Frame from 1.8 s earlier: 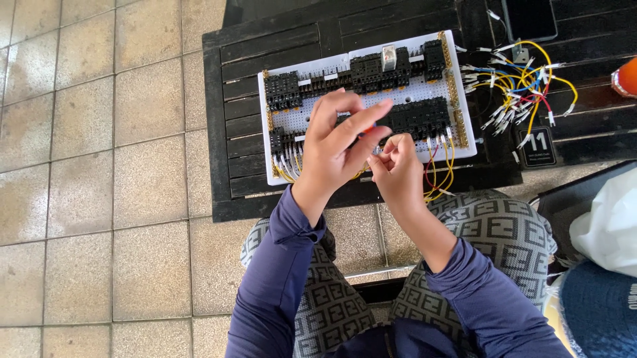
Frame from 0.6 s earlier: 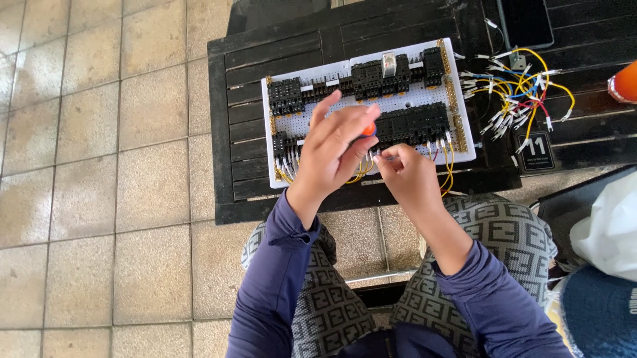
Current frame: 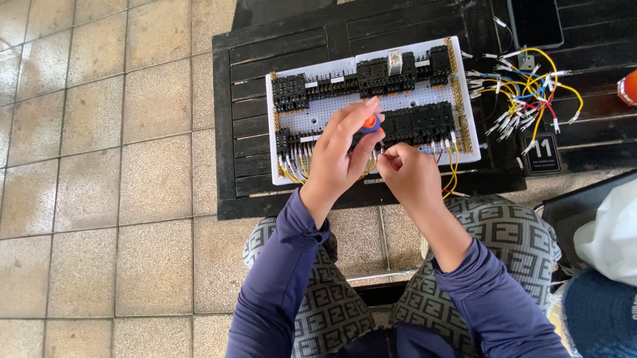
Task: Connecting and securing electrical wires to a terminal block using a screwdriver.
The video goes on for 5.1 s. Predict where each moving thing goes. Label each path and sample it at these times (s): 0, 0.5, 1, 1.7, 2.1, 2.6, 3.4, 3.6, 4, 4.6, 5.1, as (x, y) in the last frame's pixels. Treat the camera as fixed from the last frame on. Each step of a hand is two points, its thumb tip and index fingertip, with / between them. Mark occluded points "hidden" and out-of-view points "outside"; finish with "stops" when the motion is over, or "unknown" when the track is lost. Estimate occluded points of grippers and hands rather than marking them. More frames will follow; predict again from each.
orange and blue screwdriver: (370, 124) (384, 131) (393, 131) (315, 119) (318, 130) (326, 126) (322, 129) (319, 124) (329, 111) (337, 126) (328, 111)
yellow wire with white ferrules: (370, 170) hidden hidden (346, 174) (343, 176) stops
left hand: (379, 133)/(374, 100) (396, 128)/(401, 111) (411, 134)/(409, 107) (332, 117)/(313, 85) (336, 126)/(322, 99) (346, 122)/(334, 93) (341, 128)/(324, 99) (336, 123)/(322, 96) (339, 110)/(329, 77) (357, 127)/(340, 95) (339, 115)/(329, 81)
right hand: (381, 159)/(385, 162) (385, 161)/(393, 162) (385, 160)/(395, 170) (354, 161)/(357, 160) (355, 160)/(357, 165) (352, 159)/(352, 165) (350, 153)/(352, 165) (350, 156)/(351, 163) (350, 157)/(351, 160) (355, 157)/(354, 162) (348, 157)/(349, 159)

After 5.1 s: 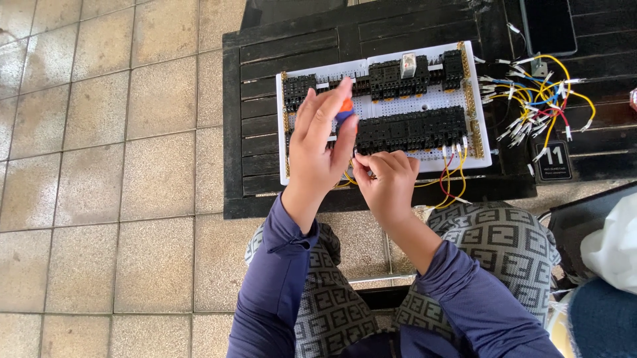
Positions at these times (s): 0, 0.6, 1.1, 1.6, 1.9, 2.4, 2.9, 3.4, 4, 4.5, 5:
orange and blue screwdriver: (344, 112) (339, 119) (341, 121) (360, 131) (338, 116) (342, 121) (336, 115) (355, 120) (341, 124) (353, 125) (363, 133)
blue wire with white ferrules: (522, 127) (522, 127) (522, 127) (522, 127) (522, 129) (552, 99) hidden hidden (451, 160) stops
left hand: (355, 117)/(348, 83) (356, 122)/(349, 91) (355, 126)/(347, 96) (372, 139)/(363, 114) (353, 121)/(337, 89) (354, 129)/(340, 95) (348, 130)/(330, 94) (362, 135)/(357, 103) (354, 132)/(346, 99) (367, 129)/(359, 98) (381, 134)/(375, 108)
right hand: (358, 159)/(359, 161) (361, 186)/(360, 170) (358, 226)/(363, 180) (566, 104)/(574, 86) (541, 139)/(527, 120) (540, 92)/(540, 95) (544, 92)/(533, 58) (517, 94)/(496, 109) (377, 158)/(374, 168) (375, 160)/(370, 168) (376, 159)/(375, 172)

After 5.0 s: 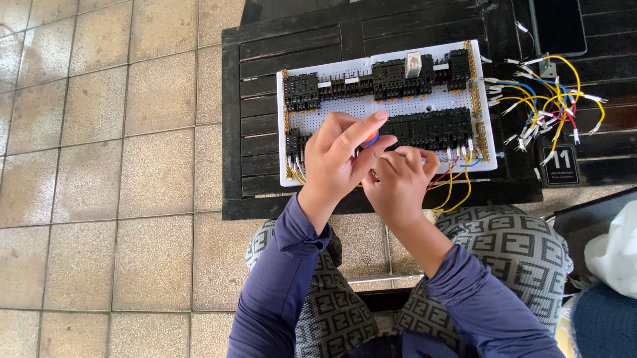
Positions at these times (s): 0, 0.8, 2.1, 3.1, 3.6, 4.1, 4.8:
orange and blue screwdriver: (369, 137) (355, 122) (362, 121) (360, 125) (367, 135) (374, 128) (376, 134)
blue wire with white ferrules: (458, 164) (458, 165) (461, 164) (447, 153) (439, 147) (424, 165) (423, 166)
left hand: (388, 138)/(382, 111) (374, 125)/(366, 103) (375, 129)/(373, 95) (374, 125)/(368, 93) (382, 133)/(382, 105) (388, 136)/(396, 115) (392, 134)/(388, 111)
right hand: (380, 162)/(380, 175) (374, 158)/(371, 166) (377, 158)/(374, 171) (418, 171)/(420, 179) (411, 157)/(415, 145) (401, 173)/(401, 171) (401, 172)/(403, 171)

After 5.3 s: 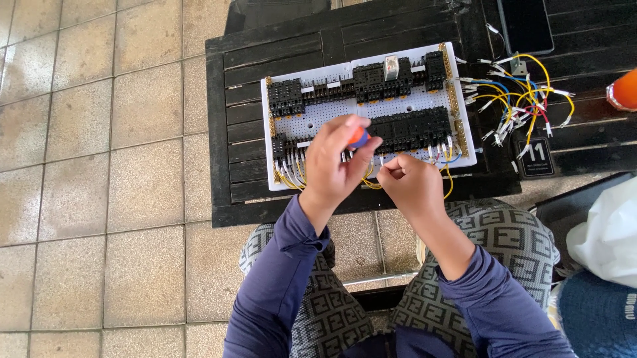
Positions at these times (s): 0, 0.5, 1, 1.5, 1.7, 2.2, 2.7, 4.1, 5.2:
orange and blue screwdriver: (358, 137) (378, 139) (378, 139) (379, 139) (377, 139) (377, 125) (392, 127) (344, 131) (329, 131)
left hand: (376, 139)/(359, 117) (393, 142)/(383, 117) (392, 142)/(384, 118) (392, 143)/(384, 119) (394, 141)/(383, 115) (395, 129)/(383, 102) (391, 134)/(406, 116) (358, 131)/(338, 114) (339, 131)/(316, 110)
right hand: (386, 171)/(386, 171) (388, 171)/(387, 171) (387, 171)/(387, 170) (387, 169)/(389, 169) (385, 168)/(388, 168) (385, 166)/(387, 166) (383, 166)/(387, 166) (367, 179)/(371, 176) (398, 159)/(394, 161)

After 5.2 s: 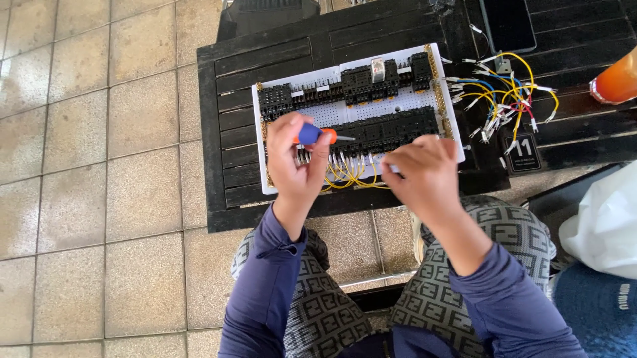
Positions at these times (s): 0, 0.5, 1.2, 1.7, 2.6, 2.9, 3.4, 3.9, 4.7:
orange and blue screwdriver: (316, 135) (344, 141) (361, 135) (362, 119) (382, 117) (384, 121) (373, 123) (383, 129) (373, 122)
left hand: (325, 134)/(301, 115) (360, 144)/(346, 126) (374, 138)/(371, 116) (371, 123)/(372, 84) (373, 126)/(393, 96) (382, 130)/(396, 101) (372, 130)/(382, 102) (394, 134)/(393, 109) (379, 130)/(379, 97)
right hand: (387, 160)/(382, 162) (390, 157)/(385, 160) (387, 158)/(382, 161) (387, 160)/(381, 165) (390, 154)/(387, 165) (391, 151)/(392, 167) (385, 154)/(387, 154) (386, 155)/(387, 162) (403, 158)/(402, 163)

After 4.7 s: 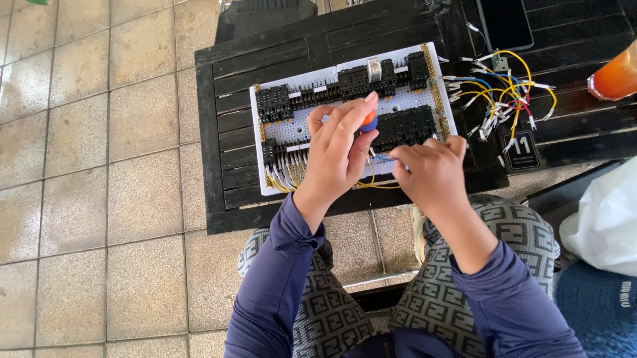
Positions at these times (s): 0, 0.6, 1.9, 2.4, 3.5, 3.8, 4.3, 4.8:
orange and blue screwdriver: (368, 121) (376, 129) (375, 132) (370, 134) (394, 117) (401, 117) (409, 115) (420, 118)
blue wire with white ferrules: (384, 158) (386, 160) (390, 158) (389, 157) (394, 155) stops
left hand: (375, 130)/(373, 97) (381, 135)/(383, 109) (384, 142)/(382, 121) (381, 140)/(378, 121) (404, 127)/(398, 101) (412, 126)/(409, 101) (417, 126)/(417, 98) (442, 129)/(436, 93)
right hand: (400, 158)/(399, 162) (397, 153)/(400, 150) (403, 154)/(401, 148) (403, 153)/(402, 149) (404, 149)/(415, 136) (403, 149)/(415, 138) (404, 149)/(417, 138) (408, 148)/(420, 138)

